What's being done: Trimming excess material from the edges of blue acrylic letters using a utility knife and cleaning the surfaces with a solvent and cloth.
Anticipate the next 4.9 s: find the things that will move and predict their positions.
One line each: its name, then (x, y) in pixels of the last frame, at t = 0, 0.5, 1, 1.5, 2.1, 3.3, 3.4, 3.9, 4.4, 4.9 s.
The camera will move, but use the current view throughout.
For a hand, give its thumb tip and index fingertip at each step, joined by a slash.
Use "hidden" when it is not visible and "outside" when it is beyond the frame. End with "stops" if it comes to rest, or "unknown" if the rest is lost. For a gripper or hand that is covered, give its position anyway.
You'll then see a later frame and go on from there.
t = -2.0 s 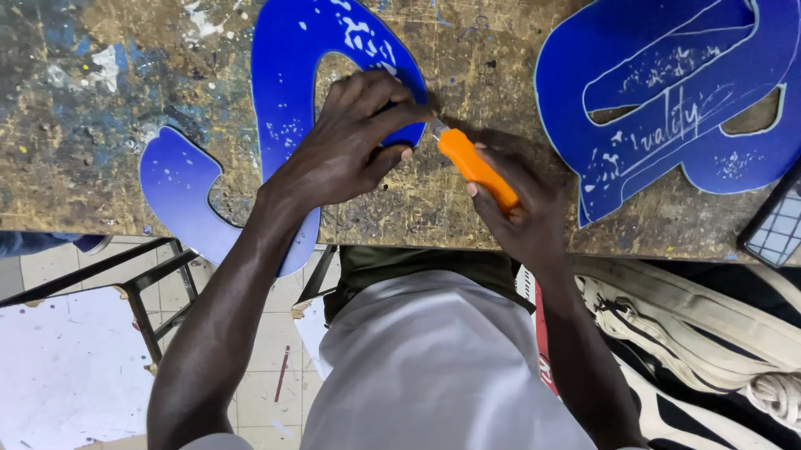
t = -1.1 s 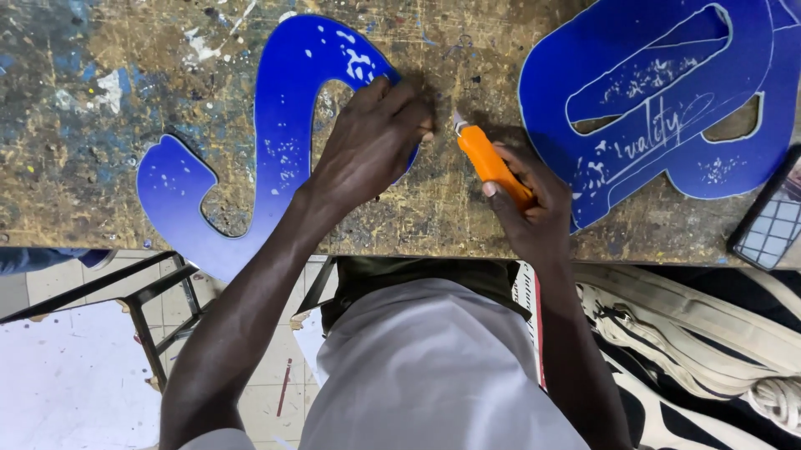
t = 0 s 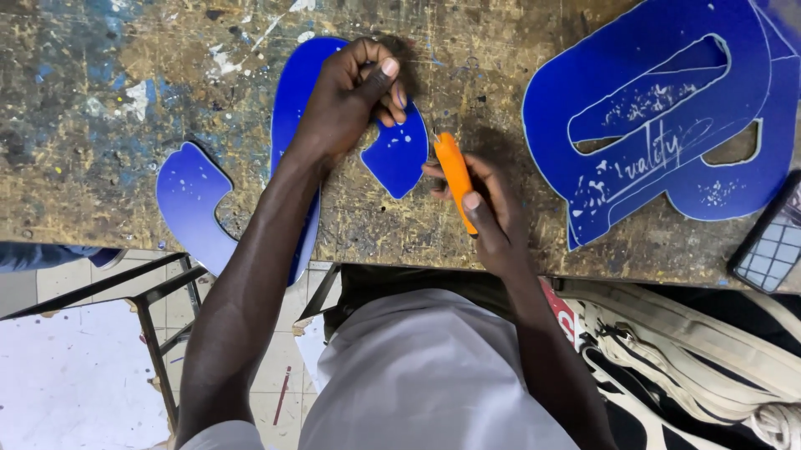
orange utility knife: (457, 183) (426, 178) (453, 179) (451, 180) (444, 160) (445, 169) (459, 167) (472, 164) (478, 164) (505, 163)
blue acrylic letter S: (293, 162) (293, 162) (293, 162) (293, 162) (293, 162) (293, 162) (293, 162) (293, 162) (293, 162) (315, 185)
left hand: (396, 62)/(400, 79) (359, 41)/(361, 56) (404, 104)/(411, 100) (376, 67)/(388, 62) (318, 10)/(329, 24) (446, 25)/(426, 27) (462, 20)/(440, 17) (443, 14)/outside (354, 21)/(362, 9) (401, 130)/(394, 102)
right hand: (466, 197)/(453, 155) (435, 196)/(428, 160) (459, 193)/(453, 154) (455, 196)/(453, 154) (449, 174)/(446, 134) (449, 185)/(447, 147) (462, 182)/(464, 143) (478, 177)/(473, 140) (484, 181)/(481, 142) (511, 177)/(496, 144)

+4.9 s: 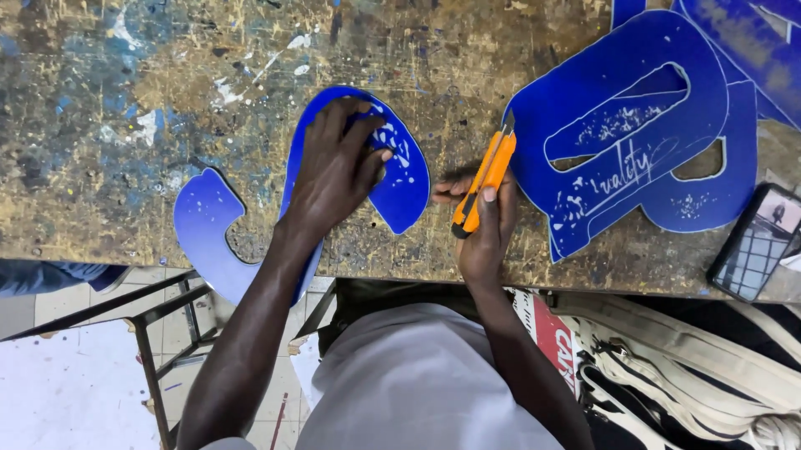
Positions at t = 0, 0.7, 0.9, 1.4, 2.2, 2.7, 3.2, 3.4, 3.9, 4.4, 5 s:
orange utility knife: (486, 179) (462, 201) (457, 200) (457, 197) (457, 197) (456, 197) (455, 197) (455, 197) (456, 197) (456, 197) (458, 185)
blue acrylic letter S: (304, 195) (266, 175) stops
left hand: (389, 150)/(382, 125) (380, 213)/(387, 172) (380, 213)/(391, 176) (379, 213)/(391, 182) (378, 212)/(391, 185) (379, 213)/(392, 188) (378, 212)/(395, 187) (379, 211)/(397, 187) (375, 213)/(395, 191) (373, 214)/(399, 187) (376, 210)/(401, 168)
right hand: (491, 191)/(477, 162) (445, 215)/(429, 191) (446, 213)/(420, 192) (446, 208)/(419, 188) (457, 209)/(417, 187) (449, 204)/(418, 187) (443, 205)/(419, 187) (442, 204)/(418, 186) (444, 210)/(419, 183) (447, 209)/(424, 179) (453, 196)/(431, 165)

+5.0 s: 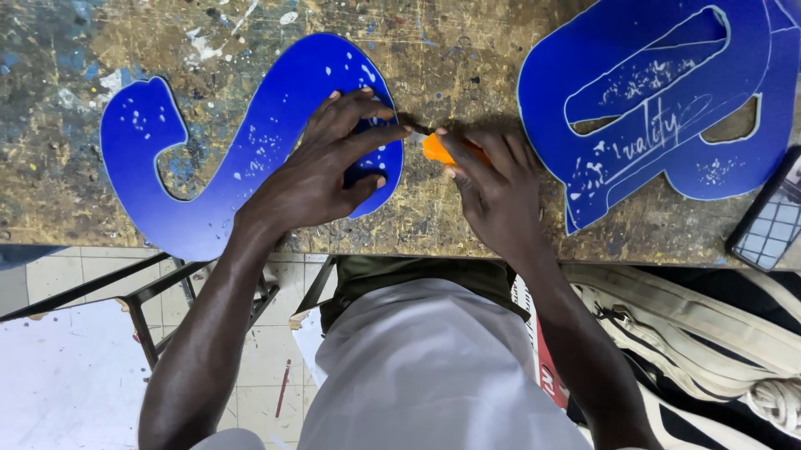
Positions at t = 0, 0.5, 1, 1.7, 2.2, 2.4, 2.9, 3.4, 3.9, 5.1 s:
orange utility knife: (473, 154) (475, 163) (485, 176) (470, 171) (468, 170) (469, 169) (468, 168) (467, 167) (466, 163) (517, 166)
left hand: (381, 183)/(410, 135) (408, 160)/(425, 143) (447, 94)/(464, 78) (403, 120)/(400, 121) (409, 133)/(403, 120) (407, 136)/(404, 116) (405, 136)/(404, 114) (404, 138)/(404, 114) (404, 136)/(400, 117) (407, 132)/(412, 112)
right hand: (466, 166)/(443, 131) (474, 176)/(445, 143) (461, 186)/(450, 158) (457, 186)/(435, 160) (454, 182)/(433, 156) (453, 183)/(435, 155) (455, 181)/(433, 156) (455, 182)/(433, 153) (459, 179)/(432, 148) (540, 140)/(534, 122)

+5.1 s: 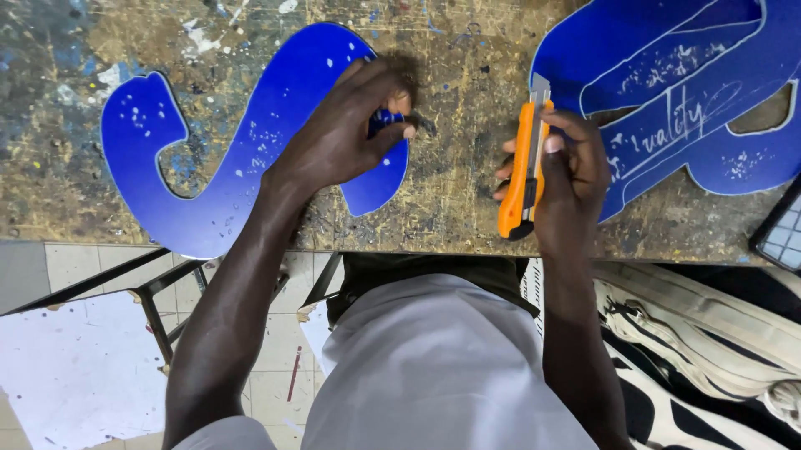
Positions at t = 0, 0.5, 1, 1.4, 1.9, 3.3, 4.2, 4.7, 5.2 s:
orange utility knife: (524, 165) (489, 161) (524, 157) (502, 182) (464, 147) (535, 149) (500, 163) (521, 173) (514, 161)
blue acrylic letter S: (253, 141) (252, 140) (254, 143) (271, 152) (279, 158) (303, 147) (302, 148) (300, 161) (296, 145)
left hand: (410, 130)/(414, 109) (386, 152)/(378, 153) (404, 157)/(400, 146) (447, 173)/(435, 145) (456, 134)/(477, 126) (428, 137)/(429, 119) (427, 113)/(429, 101) (427, 121)/(430, 102) (434, 111)/(434, 87)
right hand: (550, 138)/(544, 119) (492, 161)/(511, 115) (561, 149)/(497, 114) (536, 162)/(498, 133) (475, 257)/(519, 144) (562, 166)/(543, 124) (488, 169)/(498, 132) (492, 176)/(507, 137) (490, 182)/(501, 139)

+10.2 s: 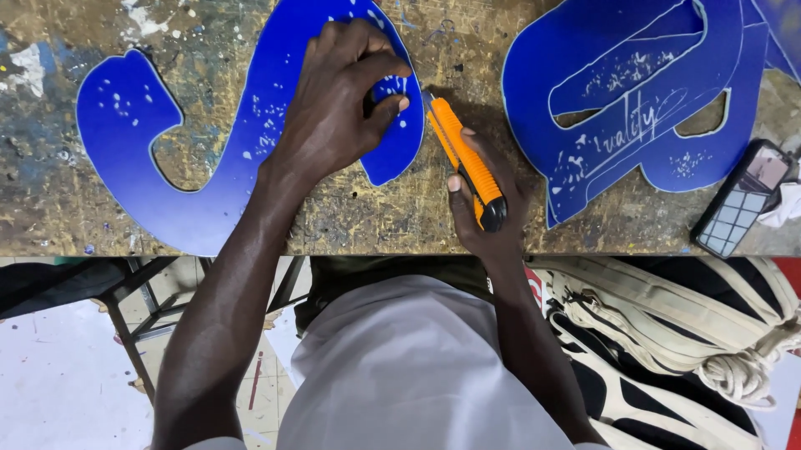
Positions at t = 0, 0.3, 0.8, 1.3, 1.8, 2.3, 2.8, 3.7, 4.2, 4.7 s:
orange utility knife: (467, 159) (466, 159) (464, 167) (464, 175) (483, 186) (516, 166) (468, 188) (467, 187) (467, 184) (467, 180)
left hand: (414, 102)/(407, 75) (414, 103)/(407, 76) (412, 104)/(407, 74) (416, 102)/(407, 74) (413, 103)/(414, 81) (396, 125)/(411, 111) (391, 137)/(415, 132) (390, 138)/(413, 135) (391, 139)/(415, 136) (372, 143)/(418, 139)
right hand: (453, 179)/(469, 142) (454, 178)/(469, 144) (450, 186)/(462, 152) (453, 193)/(465, 160) (475, 207)/(498, 172) (514, 189)/(538, 174) (467, 198)/(466, 165) (463, 196)/(459, 168) (463, 192)/(458, 165) (458, 191)/(461, 163)

